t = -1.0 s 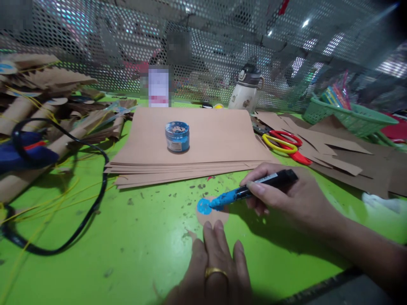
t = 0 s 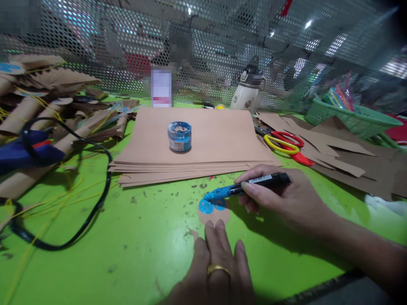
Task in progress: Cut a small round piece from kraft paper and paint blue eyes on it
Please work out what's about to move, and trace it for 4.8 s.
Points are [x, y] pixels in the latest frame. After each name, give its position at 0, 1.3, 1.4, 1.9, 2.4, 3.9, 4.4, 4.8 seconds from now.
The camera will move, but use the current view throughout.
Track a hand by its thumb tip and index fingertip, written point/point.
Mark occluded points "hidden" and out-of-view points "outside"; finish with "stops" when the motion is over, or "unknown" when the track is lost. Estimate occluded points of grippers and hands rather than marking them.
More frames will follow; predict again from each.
black marker with blue paint-covered tip: [247, 186] [255, 187] [256, 188] [256, 188] [261, 184] stops
right hand: [242, 189]/[240, 190] [247, 186]/[247, 191] [248, 185]/[247, 192] [247, 186]/[246, 192] [254, 179]/[253, 185] [251, 182]/[251, 186] [249, 185]/[248, 190] [252, 182]/[251, 186]

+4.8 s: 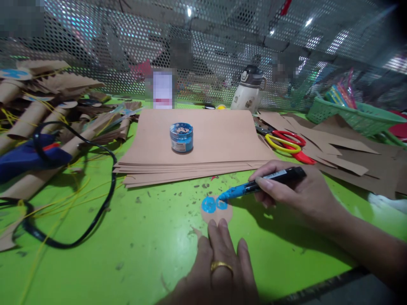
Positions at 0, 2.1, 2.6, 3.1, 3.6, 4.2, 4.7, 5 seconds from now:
black marker with blue paint-covered tip: [261, 183] [270, 184] [269, 183] [267, 184] [265, 187] [267, 186] [272, 190] [274, 190]
right hand: [253, 182]/[253, 186] [260, 182]/[260, 188] [260, 182]/[260, 188] [259, 184]/[258, 189] [260, 189]/[256, 191] [261, 186]/[257, 190] [264, 188]/[261, 193] [266, 188]/[264, 195]

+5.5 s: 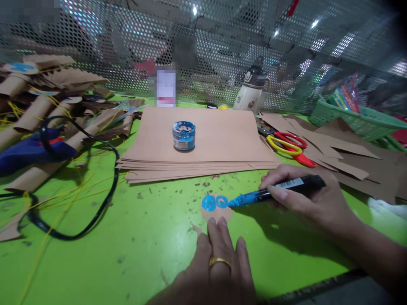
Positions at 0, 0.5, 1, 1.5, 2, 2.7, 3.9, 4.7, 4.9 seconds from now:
black marker with blue paint-covered tip: [275, 192] [275, 193] [281, 186] [271, 185] [269, 192] [271, 178] [264, 183] [256, 175] [255, 177]
left hand: [232, 266]/[240, 239] [231, 267]/[240, 242] [231, 266]/[239, 239] [234, 264]/[239, 238] [234, 273]/[245, 244] [235, 272]/[242, 243] outside/[240, 246] outside/[241, 246] [252, 303]/[239, 245]
right hand: [265, 189]/[264, 195] [266, 191]/[265, 199] [270, 184]/[267, 189] [265, 184]/[262, 180] [263, 196]/[261, 193] [272, 176]/[262, 176] [257, 175]/[261, 179] [249, 172]/[251, 175] [249, 176]/[248, 176]

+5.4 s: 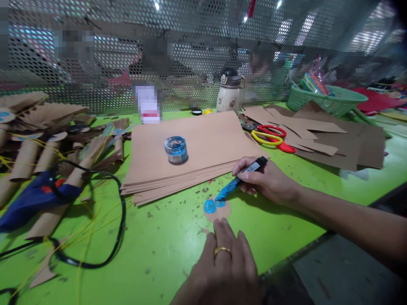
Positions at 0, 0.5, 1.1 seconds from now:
right hand: [236, 177]/[236, 177] [237, 181]/[236, 179] [241, 184]/[238, 182]

